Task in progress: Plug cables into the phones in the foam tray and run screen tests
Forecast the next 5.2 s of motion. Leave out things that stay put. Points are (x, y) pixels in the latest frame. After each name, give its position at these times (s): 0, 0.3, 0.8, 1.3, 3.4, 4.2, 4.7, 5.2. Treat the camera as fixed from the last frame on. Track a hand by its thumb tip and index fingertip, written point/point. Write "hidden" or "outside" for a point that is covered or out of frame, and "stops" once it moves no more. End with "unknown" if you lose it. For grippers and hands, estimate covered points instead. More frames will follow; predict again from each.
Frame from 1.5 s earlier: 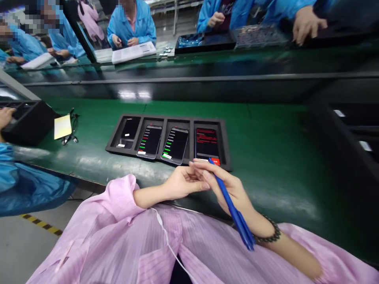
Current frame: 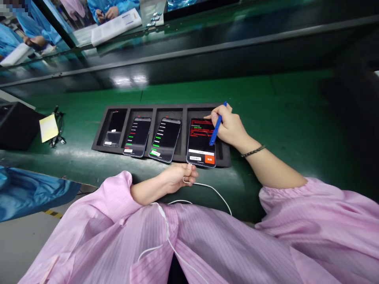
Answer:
blue pen: (217, 125) (218, 124) (235, 147) (251, 162) (252, 142) (255, 145) (263, 156) (235, 174)
white earphone cable: (218, 193) (223, 190) (226, 194) (220, 196) hidden (190, 193) (212, 189) (214, 187)
left hand: (197, 174)/(193, 170) (198, 166)/(195, 170) (162, 259)/(184, 260) (171, 205)/(168, 207) unknown
right hand: (209, 115)/(211, 120) (210, 114)/(212, 119) (216, 134)/(216, 136) (226, 145)/(222, 147) (238, 127)/(240, 127) (238, 126)/(237, 126) (237, 137)/(221, 135) (211, 162)/(197, 159)

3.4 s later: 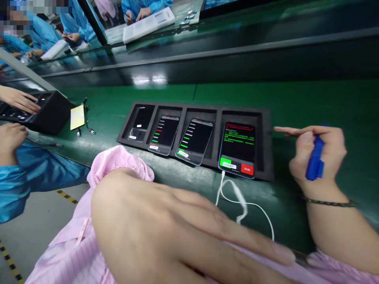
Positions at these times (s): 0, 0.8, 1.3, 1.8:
blue pen: (316, 156) (321, 160) (339, 175) (296, 191)
white earphone cable: hidden (256, 205) (267, 204) (267, 202)
right hand: (301, 136)/(296, 136) (301, 135)/(293, 135) (301, 148)/(272, 143) (260, 172)/(238, 167)

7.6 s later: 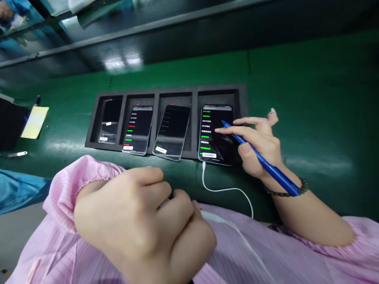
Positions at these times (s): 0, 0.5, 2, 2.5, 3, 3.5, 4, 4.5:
blue pen: (259, 158) (261, 160) (254, 158) (255, 158) (263, 155) (271, 151) (278, 152) (266, 154)
left hand: (178, 216)/(184, 225) (178, 181)/(175, 144) (130, 130)/(130, 120) (178, 142)/(170, 121) (110, 117)/(107, 106) (114, 129)/(111, 117) (115, 131)/(110, 118) (191, 224)/(209, 230)
right hand: (240, 144)/(217, 133) (239, 147)/(218, 133) (228, 148)/(217, 133) (231, 147)/(219, 134) unknown

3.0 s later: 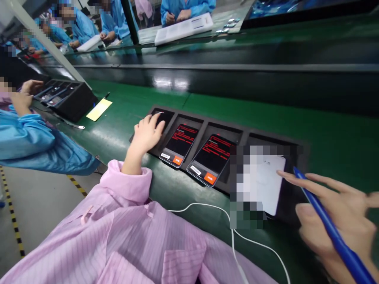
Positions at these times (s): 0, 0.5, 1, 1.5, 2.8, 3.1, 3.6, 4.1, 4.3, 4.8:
blue pen: (324, 222) (338, 223) (350, 227) (329, 223) outside outside outside (313, 232) (330, 237) (325, 232)
white earphone cable: (266, 247) (266, 247) (266, 247) (274, 250) (284, 256) (283, 255) (283, 255) (281, 257) (279, 256) (277, 256)
left hand: (163, 124)/(161, 115) (158, 134)/(158, 124) (161, 136)/(159, 124) (211, 254)/(231, 272) (264, 278)/(231, 265) (258, 266)/(232, 257) (257, 275)/(229, 262) (257, 258)/(230, 238) (243, 243)/(227, 230) (237, 230)/(222, 223)

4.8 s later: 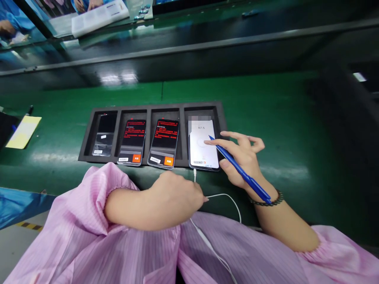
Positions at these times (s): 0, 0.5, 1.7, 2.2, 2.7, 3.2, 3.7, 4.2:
blue pen: (239, 169) (236, 179) (232, 157) (173, 129) (173, 131) (171, 134) stops
white earphone cable: (229, 196) (229, 197) (194, 204) (193, 194) (190, 197) (205, 184) (202, 191) (201, 201)
smartphone with white label: (164, 144) (164, 144) (164, 144) (164, 143) (164, 144) (169, 149) stops
left hand: (195, 198)/(183, 198) (196, 181)/(184, 184) (160, 177)/(157, 189) (156, 170)/(155, 181) (151, 168)/(151, 179) (168, 178)/(164, 185) (166, 180)/(168, 191) (165, 181)/(163, 191)
right hand: (217, 159)/(206, 144) (206, 169)/(197, 156) (205, 153)/(213, 146) (160, 122)/(166, 125) (159, 123)/(165, 126) (158, 126)/(163, 129) stops

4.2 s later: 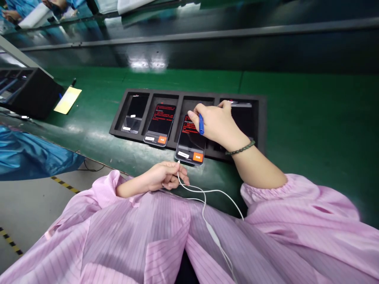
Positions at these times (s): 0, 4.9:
blue pen: (201, 124) (315, 127)
white earphone cable: (219, 191) (240, 221)
smartphone with white label: (192, 140) (199, 136)
left hand: (187, 165)/(182, 173) outside/(211, 245)
right hand: (190, 113)/(194, 118) (313, 104)/(285, 113)

